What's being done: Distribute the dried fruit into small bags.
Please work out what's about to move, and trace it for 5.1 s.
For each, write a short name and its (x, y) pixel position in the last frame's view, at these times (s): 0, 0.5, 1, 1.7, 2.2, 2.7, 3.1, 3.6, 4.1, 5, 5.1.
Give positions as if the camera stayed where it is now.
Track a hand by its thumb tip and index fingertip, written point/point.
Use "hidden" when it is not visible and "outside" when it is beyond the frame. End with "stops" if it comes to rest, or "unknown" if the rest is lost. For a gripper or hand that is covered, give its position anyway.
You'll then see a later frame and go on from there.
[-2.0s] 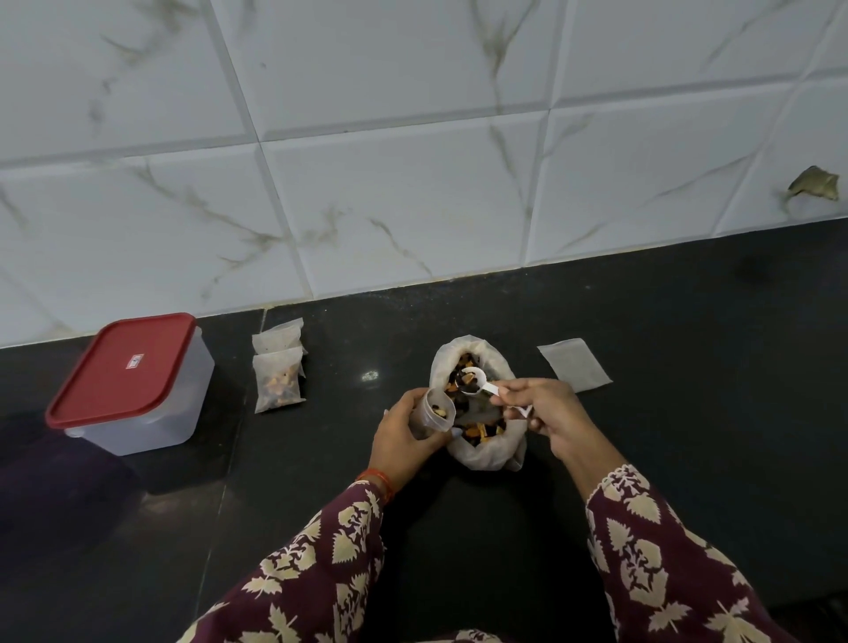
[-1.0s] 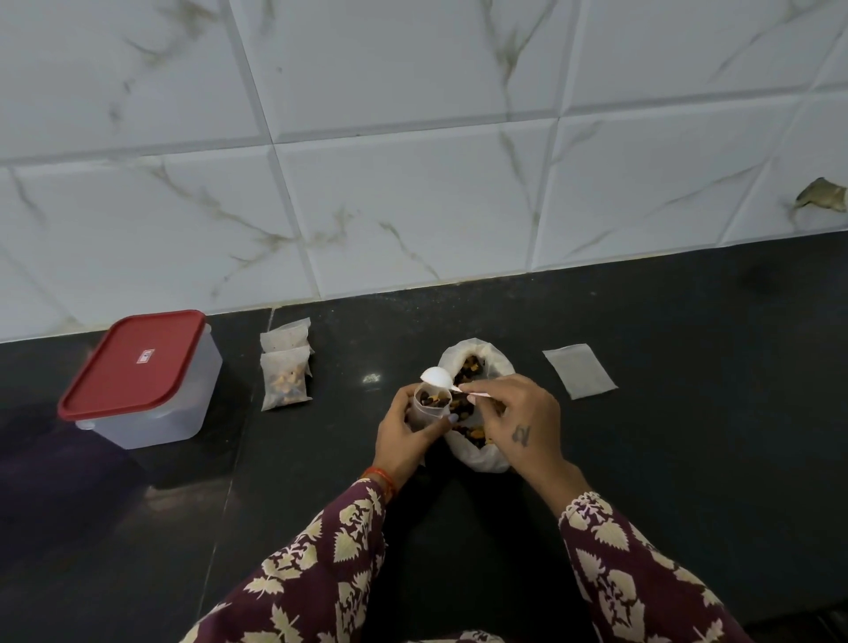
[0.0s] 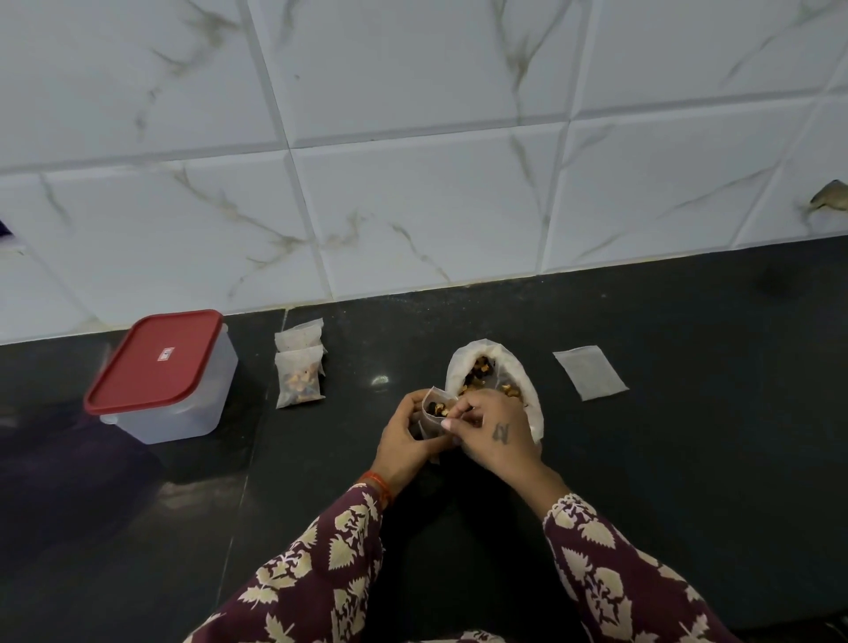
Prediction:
small translucent zip bag: (436, 412) (414, 397) (419, 398) (420, 405) (420, 413) (413, 416) (404, 415) stops
left hand: (461, 441)/(443, 396) (397, 385)/(403, 380) (401, 374)/(405, 375) (408, 374)/(413, 379) (413, 382)/(419, 383) (397, 384)/(405, 392) (387, 384)/(394, 391) (382, 381)/(386, 398) (407, 384)/(401, 383) (391, 379)/(395, 386) (392, 382)/(395, 387)
right hand: (440, 421)/(446, 417) (434, 385)/(430, 381) (426, 375)/(430, 377) (421, 373)/(421, 372) (421, 379)/(419, 381) (433, 383)/(427, 385) (429, 381)/(423, 384) (414, 379)/(411, 380) (412, 381)/(409, 382) (421, 383)/(417, 386) (422, 382)/(417, 383)

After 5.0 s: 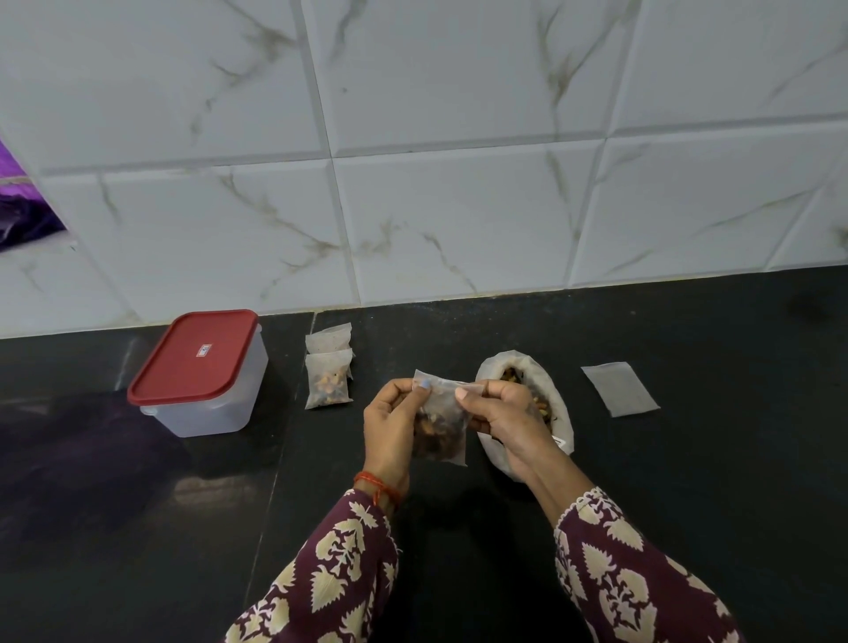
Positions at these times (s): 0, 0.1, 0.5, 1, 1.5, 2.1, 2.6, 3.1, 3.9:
left hand: (427, 385)/(431, 392) (427, 387)/(431, 393) (439, 389)/(435, 387) (446, 392)/(449, 394) (445, 387)/(448, 393) (441, 390)/(447, 395) (436, 392)/(441, 403) (432, 392)/(440, 402) (430, 394)/(432, 402)
right hand: (456, 391)/(451, 393) (457, 390)/(452, 390) (457, 389)/(453, 388) (459, 387)/(454, 385) (456, 386)/(452, 382) (451, 386)/(448, 390) (452, 394)/(450, 400) (463, 397)/(460, 401) (474, 390)/(470, 396)

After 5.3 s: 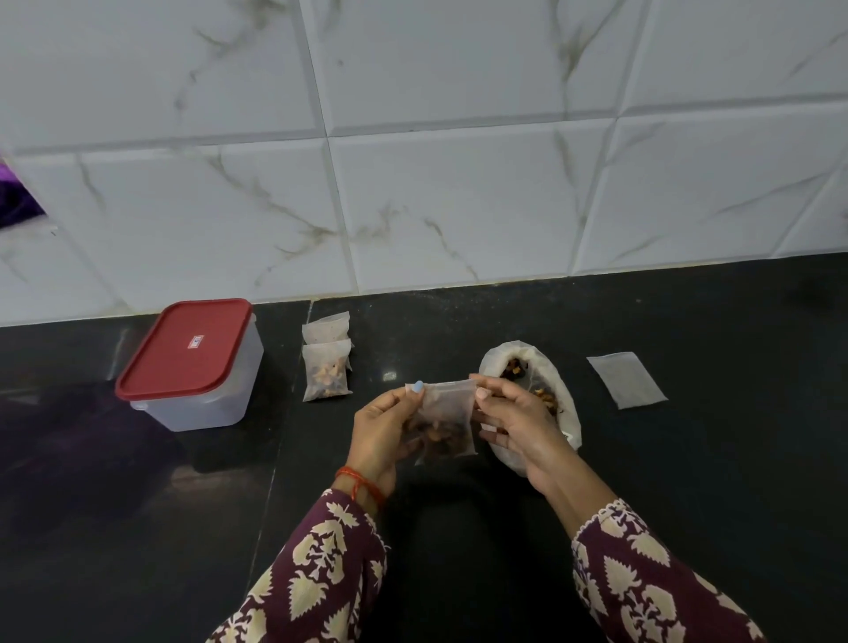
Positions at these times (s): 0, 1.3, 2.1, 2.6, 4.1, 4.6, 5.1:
small translucent zip bag: (443, 420) (322, 396) stops
small translucent zip bag: (627, 379) (627, 379) (627, 379) (627, 377) (469, 406) (475, 413) (481, 412)
left hand: (422, 389)/(431, 394) (297, 361)/(315, 371) (478, 342)/(458, 315) (636, 344)/(596, 346) (509, 406)/(451, 372) (506, 445)/(468, 367) (517, 435)/(490, 369)
right hand: (476, 394)/(467, 377) (342, 388)/(337, 379) (507, 349)/(514, 313) (635, 373)/(651, 345) (496, 434)/(488, 394) (496, 398)/(483, 393) (491, 394)/(486, 378)

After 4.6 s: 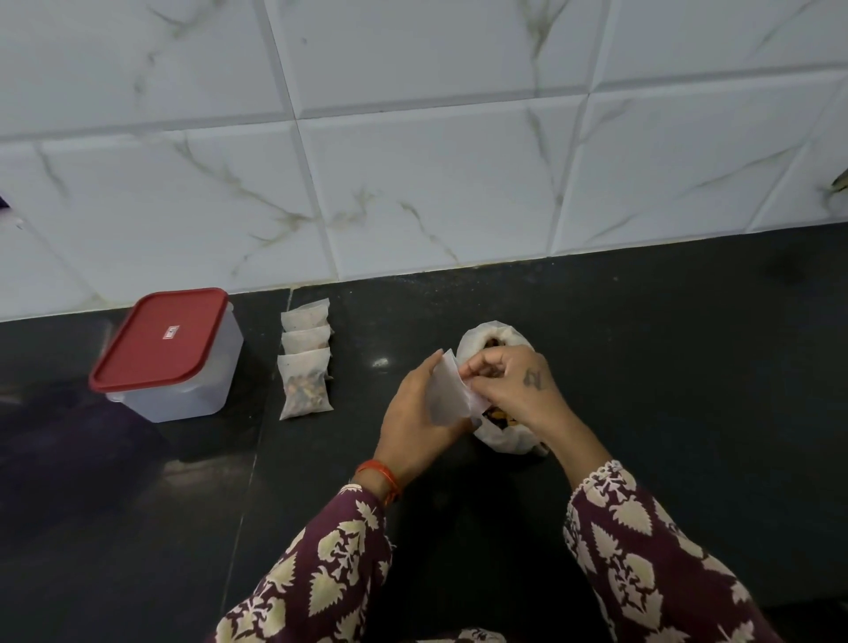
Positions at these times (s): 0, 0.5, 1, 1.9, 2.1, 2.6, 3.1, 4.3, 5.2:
white plastic measuring spoon: (507, 397) (507, 397) (507, 397) (537, 405) (519, 408) (519, 413) (510, 412) (515, 397) (478, 384)
small translucent zip bag: (450, 391) (457, 390) (444, 406) (463, 421) (463, 422) (465, 423) (464, 422) (467, 414) (454, 397)
left hand: (479, 420)/(441, 347) (489, 410)/(463, 347) (469, 430)/(450, 373) (487, 440)/(462, 386) (488, 443)/(461, 385) (488, 443)/(462, 384) (487, 439)/(461, 385) (495, 433)/(466, 381) (488, 406)/(460, 358)
right hand: (469, 375)/(456, 371) (463, 372)/(459, 356) (525, 390)/(525, 378) (537, 401)/(536, 397) (529, 407)/(521, 411) (525, 421)/(520, 419) (521, 411)/(514, 412) (533, 410)/(531, 406) (509, 403)/(501, 393)

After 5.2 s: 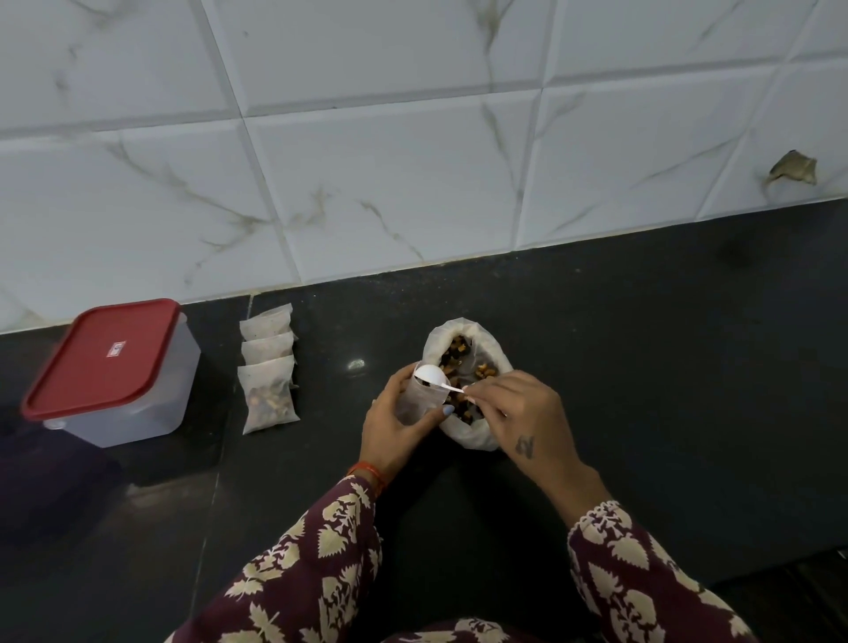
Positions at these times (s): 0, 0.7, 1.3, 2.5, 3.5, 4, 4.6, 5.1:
white plastic measuring spoon: (445, 384) (451, 381) (450, 395) (483, 388) (478, 409) (480, 400) (461, 382) (445, 393)
small translucent zip bag: (423, 399) (425, 397) (421, 402) (429, 412) (435, 414) (431, 412) (425, 396) (423, 402)
left hand: (456, 406)/(427, 359) (454, 406)/(427, 366) (454, 412)/(418, 369) (449, 426)/(421, 383) (456, 433)/(431, 383) (455, 430)/(430, 382) (455, 409)/(425, 372) (454, 410)/(426, 370)
right hand: (478, 401)/(469, 391) (480, 396)/(472, 386) (481, 399)/(472, 392) (501, 386)/(490, 384) (494, 413)/(492, 409) (499, 409)/(496, 408) (487, 388)/(483, 380) (472, 400)/(458, 389)

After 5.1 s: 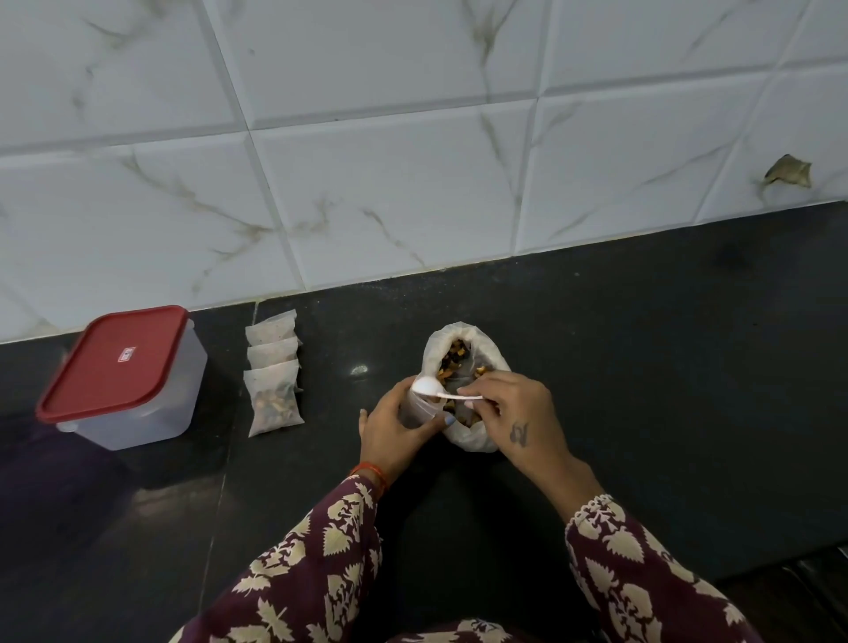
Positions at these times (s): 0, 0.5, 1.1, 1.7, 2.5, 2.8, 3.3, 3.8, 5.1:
white plastic measuring spoon: (445, 394) (447, 400) (495, 379) (467, 379) (489, 390) (493, 397) (499, 389) (495, 409) (484, 413)
left hand: (455, 411)/(427, 372) (455, 414)/(428, 375) (458, 424)/(426, 376) (455, 426)/(425, 376) (453, 424)/(422, 375) (458, 430)/(421, 376) (459, 431)/(422, 376) (461, 432)/(423, 376) (466, 436)/(428, 377)
right hand: (472, 400)/(458, 390) (472, 403)/(462, 397) (507, 399)/(504, 397) (482, 381)/(468, 375) (515, 378)/(498, 379) (504, 391)/(490, 383) (508, 384)/(496, 374) (502, 401)/(493, 397) (502, 414)/(499, 408)

